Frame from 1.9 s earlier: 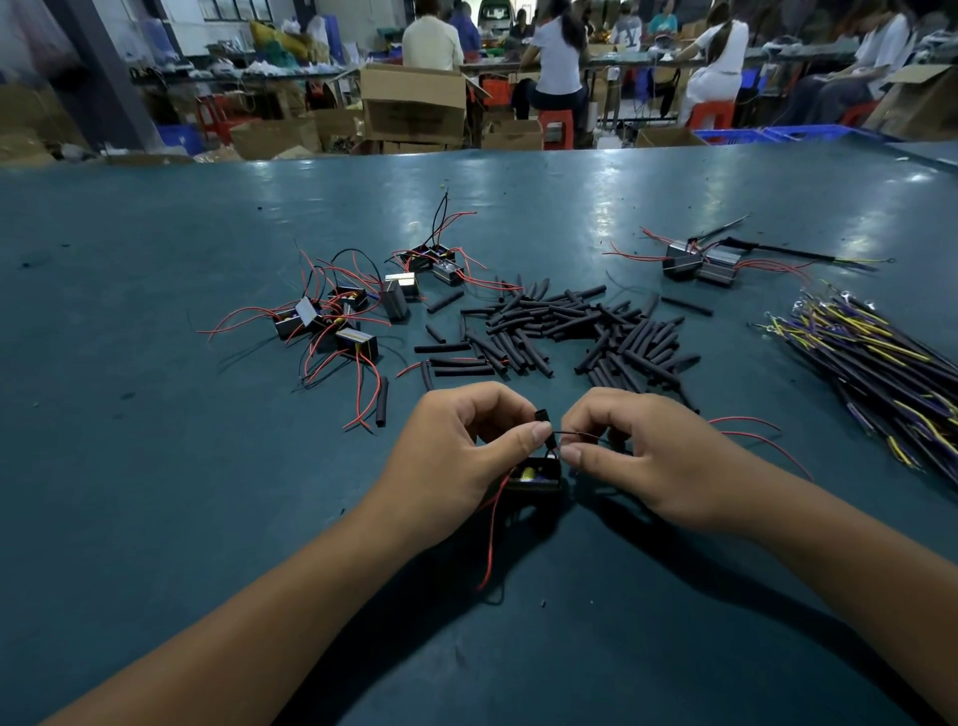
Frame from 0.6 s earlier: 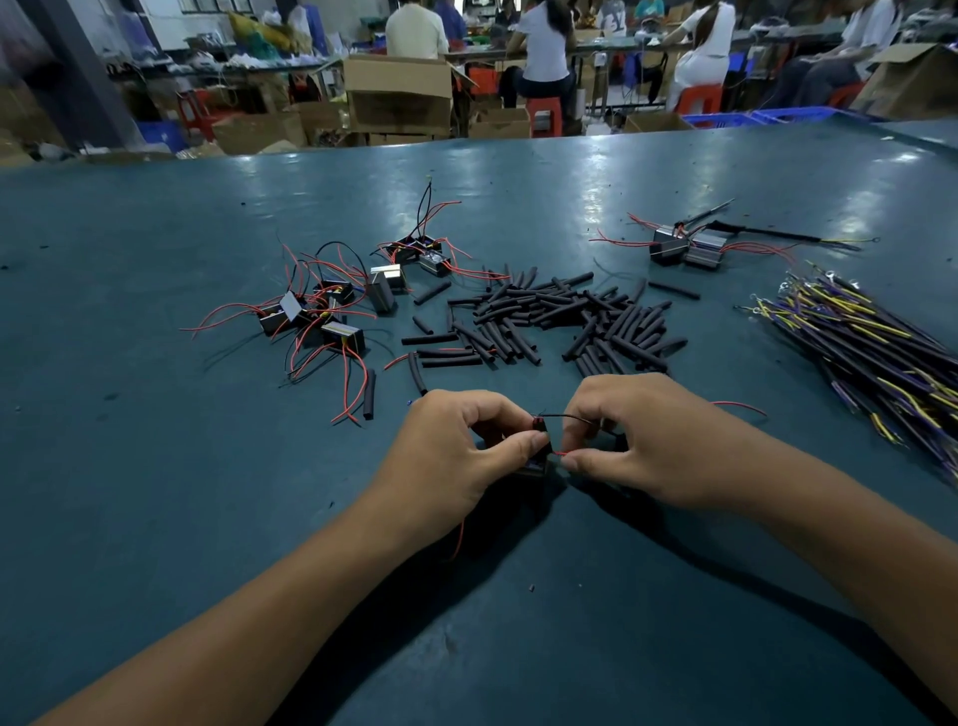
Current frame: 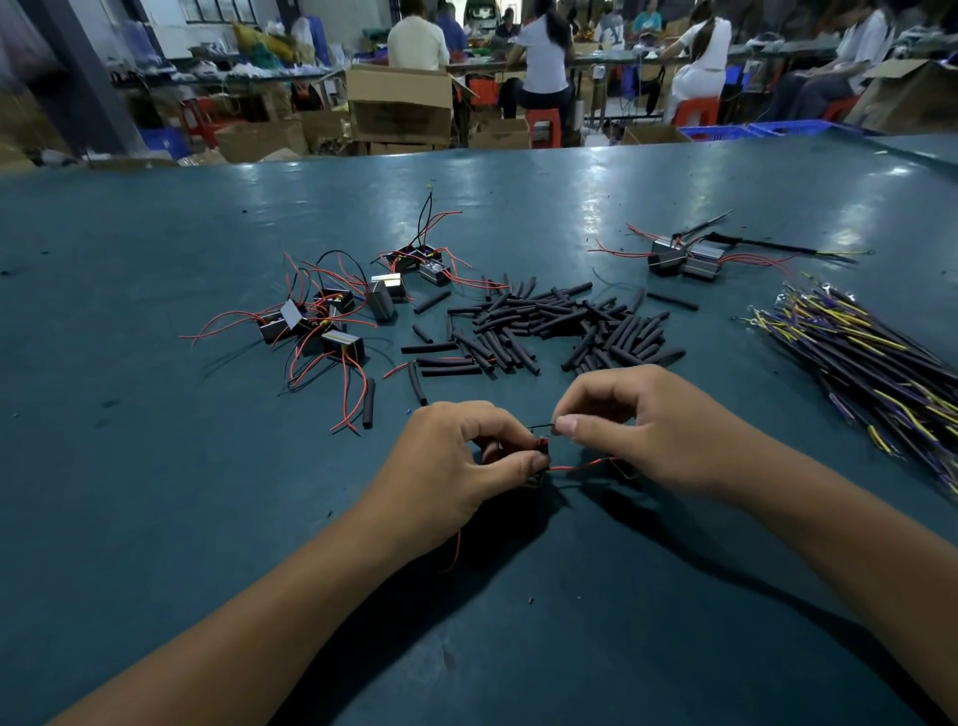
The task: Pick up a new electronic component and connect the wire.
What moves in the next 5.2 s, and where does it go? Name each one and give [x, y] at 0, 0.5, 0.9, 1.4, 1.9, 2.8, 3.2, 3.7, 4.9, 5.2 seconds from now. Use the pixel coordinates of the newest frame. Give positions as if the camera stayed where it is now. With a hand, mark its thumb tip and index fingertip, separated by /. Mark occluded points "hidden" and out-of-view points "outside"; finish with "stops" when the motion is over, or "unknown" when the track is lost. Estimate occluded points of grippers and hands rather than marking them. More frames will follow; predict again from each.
black electronic module with red wires: [524, 470] [513, 457] [510, 459] [508, 462] [507, 460] [507, 465] [507, 462] [511, 462] [513, 472] [511, 471]
left hand: [541, 462]/[539, 460] [519, 430]/[512, 432] [517, 427]/[517, 418] [516, 415]/[516, 427] [513, 415]/[511, 432] [513, 420]/[508, 423] [515, 417]/[503, 418] [512, 416]/[506, 425] [525, 434]/[516, 447] [526, 435]/[518, 447]
right hand: [555, 426]/[564, 438] [547, 437]/[556, 451] [543, 435]/[558, 450] [522, 434]/[523, 438] [521, 432]/[522, 441] [524, 437]/[524, 442] [524, 433]/[527, 442] [524, 436]/[527, 443] [537, 341]/[532, 338] [507, 357]/[505, 337]

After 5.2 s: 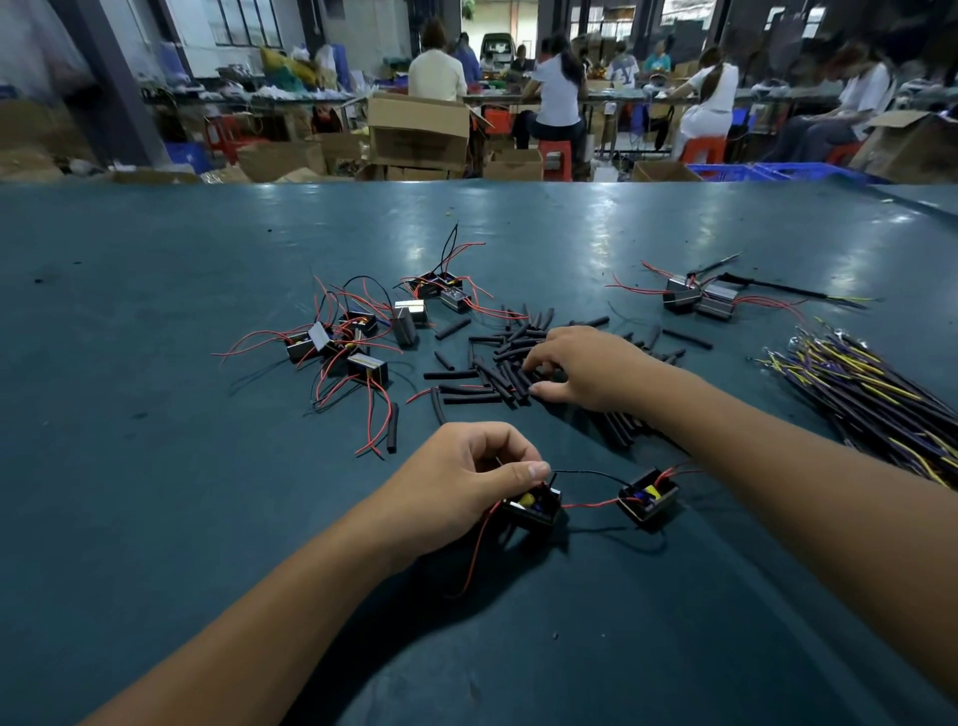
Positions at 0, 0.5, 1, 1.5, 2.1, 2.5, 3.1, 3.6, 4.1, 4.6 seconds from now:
black heat shrink tube: hidden [534, 378] [571, 408] [568, 441] [569, 424] hidden hidden hidden [578, 414] [556, 440]
left hand: [549, 469]/[540, 481] [540, 454]/[535, 472] [537, 474]/[529, 467] [546, 472]/[542, 482] [547, 450]/[543, 466] [547, 451]/[541, 471] [554, 456]/[542, 479] [555, 461]/[538, 464] [564, 467]/[543, 474] [571, 475]/[547, 479]
right hand: [525, 387]/[523, 368] [528, 384]/[529, 375] [583, 418]/[557, 402] [572, 452]/[569, 447] [577, 426]/[562, 424] [566, 475]/[577, 480] [568, 448]/[581, 454] [553, 468]/[562, 469] [580, 416]/[558, 411] [554, 428]/[552, 414]

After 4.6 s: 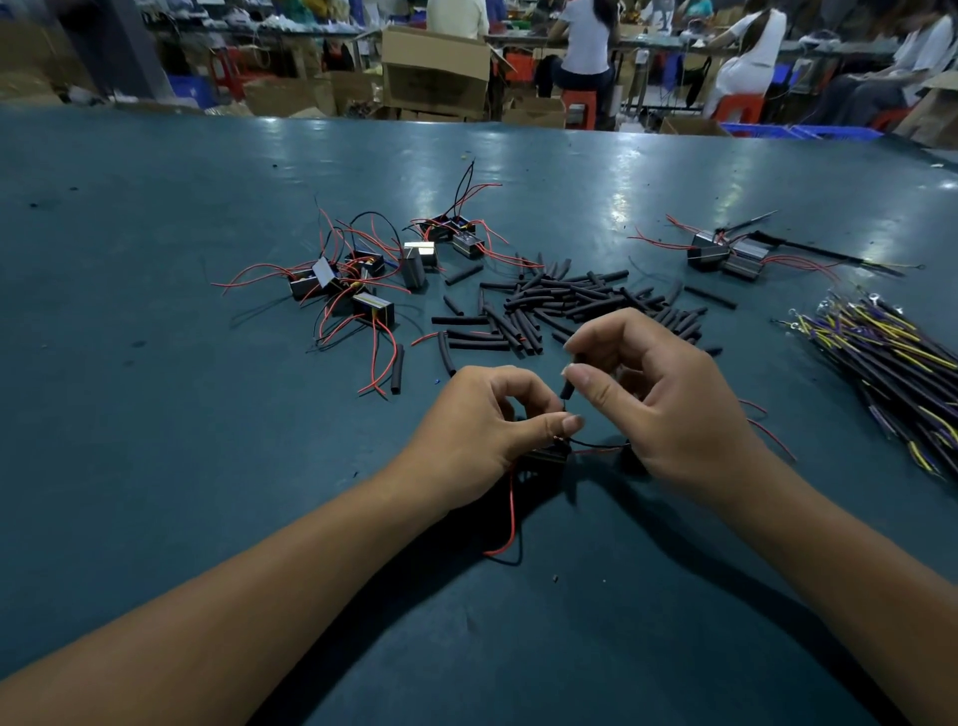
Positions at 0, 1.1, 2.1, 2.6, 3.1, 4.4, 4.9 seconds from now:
black heat shrink tube: [570, 383] [572, 406] [572, 409] [560, 419] [573, 401] [569, 400] [565, 407]
left hand: [583, 420]/[557, 424] [569, 434]/[561, 434] [567, 440]/[555, 439] [540, 442]/[542, 427] [551, 448]/[547, 423] [565, 417]/[562, 413] [563, 421]/[554, 418]
right hand: [569, 371]/[568, 356] [563, 390]/[575, 385] [561, 422]/[581, 384] [557, 420]/[568, 407] [567, 403]/[585, 387] [567, 406]/[575, 401] [607, 360]/[610, 378]

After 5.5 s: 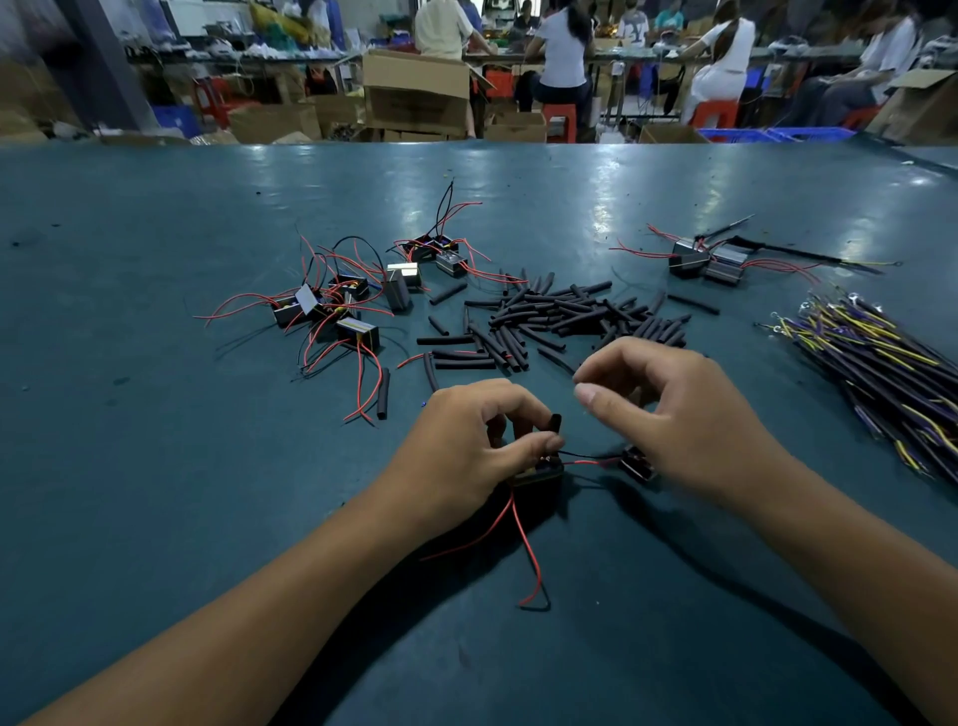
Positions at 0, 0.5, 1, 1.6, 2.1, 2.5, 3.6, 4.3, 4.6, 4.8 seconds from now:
right hand: [577, 390]/[581, 392] [568, 410]/[567, 410] [548, 421]/[562, 427] [555, 408]/[567, 422] [563, 416]/[575, 425] [571, 424]/[571, 414] [577, 424]/[585, 425] [669, 362]/[659, 353] [635, 372]/[621, 344] [607, 392]/[585, 362]

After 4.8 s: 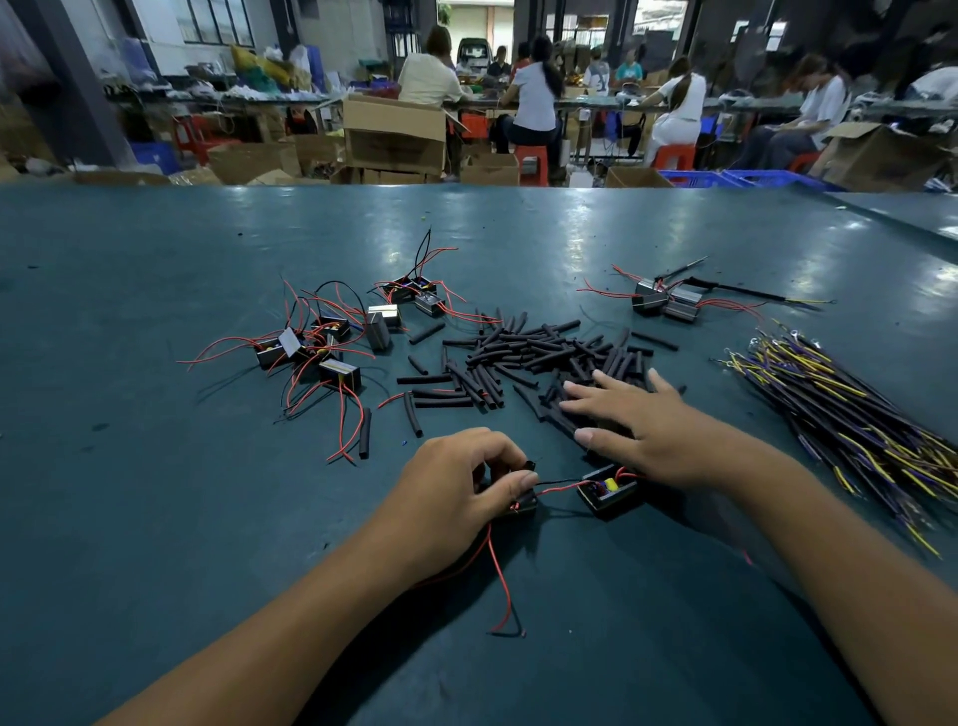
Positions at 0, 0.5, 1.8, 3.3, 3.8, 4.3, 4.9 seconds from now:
black electronic module with red wires: [519, 501] [520, 502] [510, 495] [484, 544] [489, 551] [489, 551] [476, 504]
black heat shrink tube: [528, 467] [528, 468] [517, 455] [508, 501] [511, 506] [514, 512] [505, 483]
black cable with yellow and purple wires: hidden hidden [757, 367] [721, 433] [718, 440] [719, 423] [621, 425]
left hand: [534, 475]/[526, 478] [535, 475]/[525, 480] [523, 458]/[520, 467] [505, 503]/[504, 511] [515, 503]/[504, 515] [504, 527]/[507, 510] [488, 498]/[504, 477]
right hand: [577, 427]/[557, 399] [641, 407]/[619, 387] [699, 351]/[692, 342] [503, 480]/[531, 471] [600, 391]/[595, 379] [679, 412]/[696, 415] [601, 393]/[588, 403]

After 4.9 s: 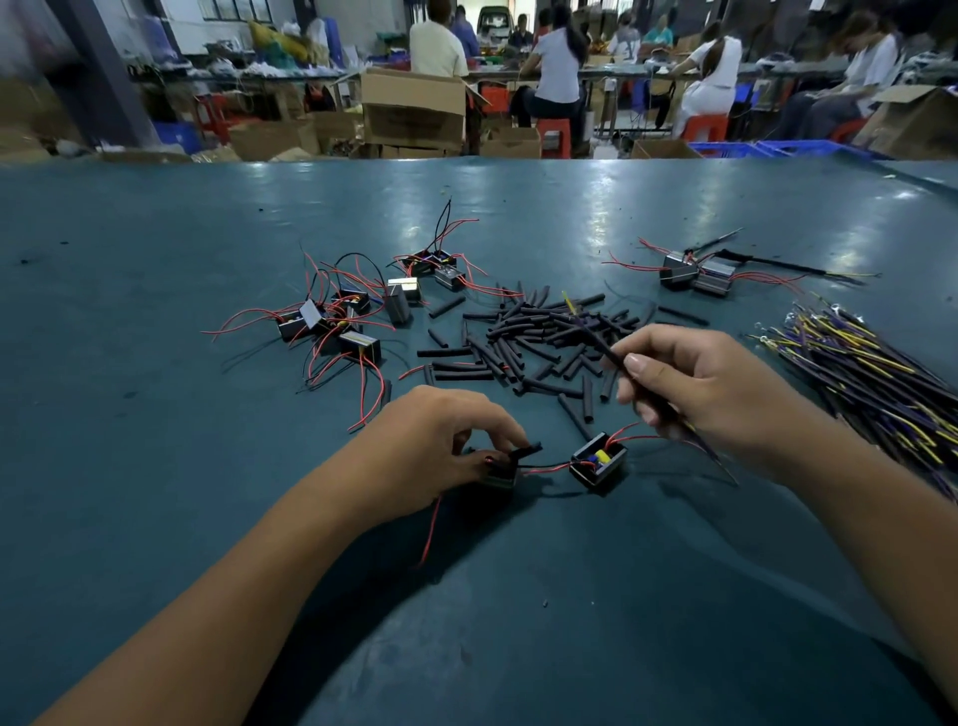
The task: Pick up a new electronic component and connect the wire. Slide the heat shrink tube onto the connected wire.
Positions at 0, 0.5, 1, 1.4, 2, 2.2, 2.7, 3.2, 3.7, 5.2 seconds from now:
black cable with yellow and purple wires: [648, 392] [613, 403] [602, 405] [622, 419] [616, 413] [618, 408] [623, 393] [616, 387] [623, 374] [621, 402]
left hand: [508, 467]/[524, 446] [521, 382]/[516, 364] [513, 378]/[515, 387] [545, 399]/[540, 417] [533, 385]/[531, 406] [524, 392]/[518, 412] [528, 396]/[526, 421] [549, 399]/[553, 411] [523, 389]/[527, 406] [519, 412]/[524, 436]
right hand: [627, 362]/[612, 372] [584, 401]/[582, 407] [572, 407]/[571, 415] [559, 414]/[557, 418] [561, 405]/[564, 423] [562, 409]/[567, 418] [567, 399]/[568, 404] [565, 398]/[561, 398] [575, 391]/[565, 386] [561, 419]/[552, 421]

